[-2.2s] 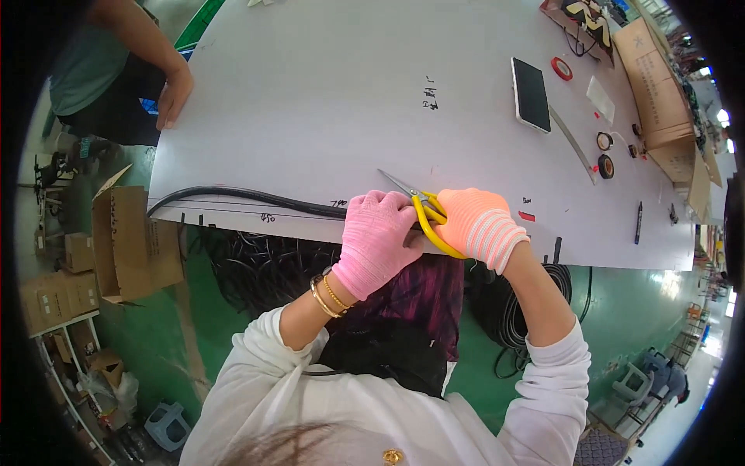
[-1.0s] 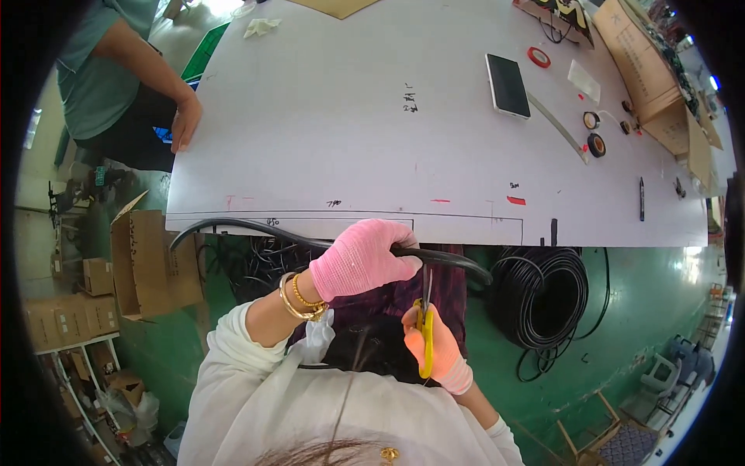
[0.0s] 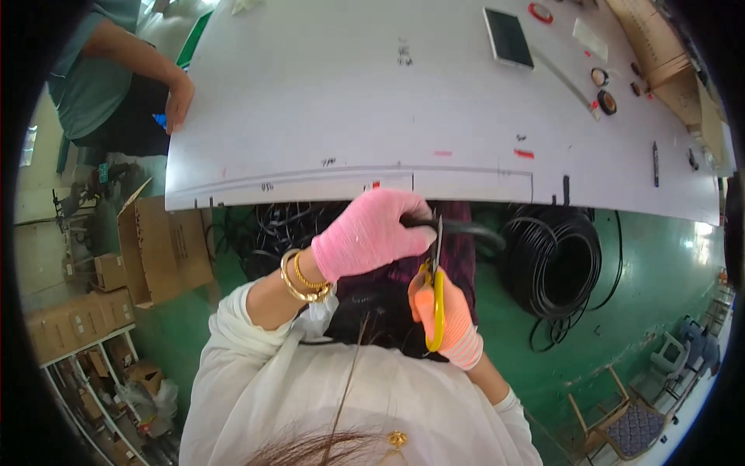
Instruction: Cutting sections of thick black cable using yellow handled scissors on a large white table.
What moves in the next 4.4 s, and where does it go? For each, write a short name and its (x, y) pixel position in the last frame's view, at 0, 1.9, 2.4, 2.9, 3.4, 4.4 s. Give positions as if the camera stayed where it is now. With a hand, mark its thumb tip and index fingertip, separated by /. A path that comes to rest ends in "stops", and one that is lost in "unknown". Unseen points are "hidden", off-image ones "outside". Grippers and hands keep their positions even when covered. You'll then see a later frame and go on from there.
yellow-handled scissors: (436, 282) (277, 261) (350, 264) (393, 194) (371, 138) (370, 148)
thick black cable: (424, 223) (414, 226) (247, 234) (254, 184) (266, 157) (258, 170)
left hand: (426, 237)/(426, 224) (308, 228)/(327, 223) (170, 172)/(187, 185) (207, 166)/(192, 165) (227, 151)/(220, 163) (210, 160)/(210, 174)
right hand: (425, 280)/(418, 288) (306, 271)/(308, 234) (342, 304)/(335, 292) (387, 208)/(399, 186) (366, 163)/(366, 158) (365, 175)/(365, 166)

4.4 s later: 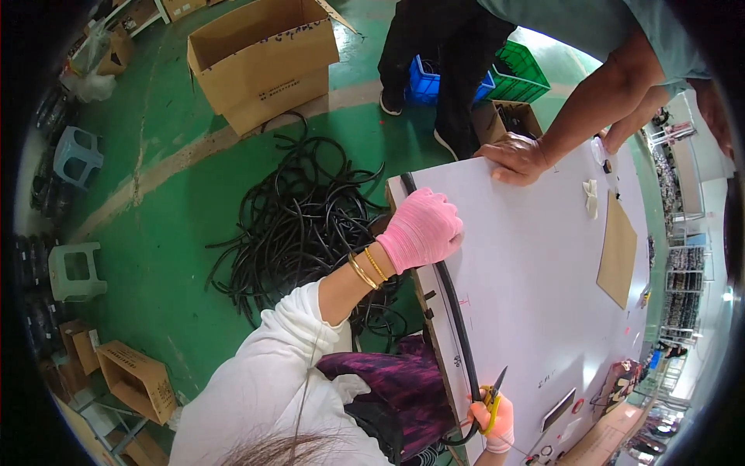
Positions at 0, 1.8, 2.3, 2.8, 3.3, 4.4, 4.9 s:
yellow-handled scissors: (491, 402) (458, 411) (491, 424) (478, 415) (478, 414) (476, 422) (403, 460)
thick black cable: (454, 305) (433, 335) (457, 364) (448, 357) (449, 357) (462, 370) (457, 414)
left hand: (457, 234)/(439, 235) (418, 214)/(408, 211) (419, 189)/(405, 183) (416, 184)/(402, 177) (418, 184)/(405, 178) (462, 426)/(470, 412) (458, 444)/(460, 436)
right hand: (472, 405)/(474, 395) (446, 421)/(445, 414) (477, 436)/(478, 437) (472, 426)/(475, 430) (475, 427)/(478, 429) (473, 431)/(479, 427) (391, 457)/(390, 454)

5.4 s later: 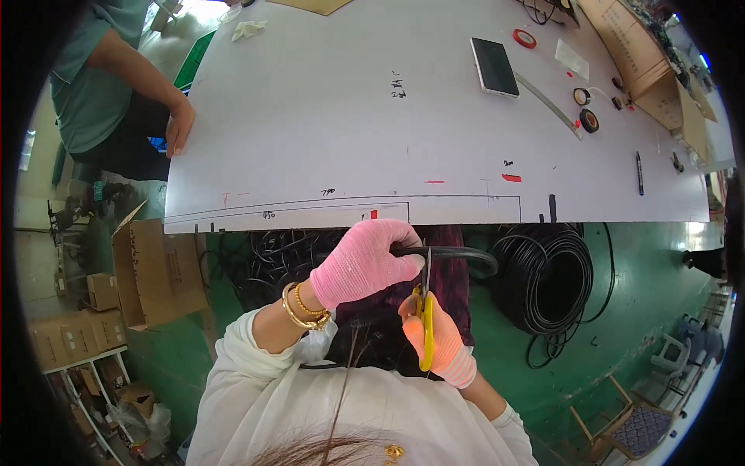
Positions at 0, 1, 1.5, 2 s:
yellow-handled scissors: (426, 310) (426, 320) (472, 302) (273, 264)
thick black cable: (419, 250) (451, 264) (429, 294) (414, 240)
left hand: (413, 263)/(411, 254) (406, 279)/(448, 266) (388, 297)/(419, 291) (346, 239)/(361, 221)
right hand: (392, 322)/(407, 312) (401, 326)/(408, 332) (438, 308)/(458, 287) (301, 288)/(307, 250)

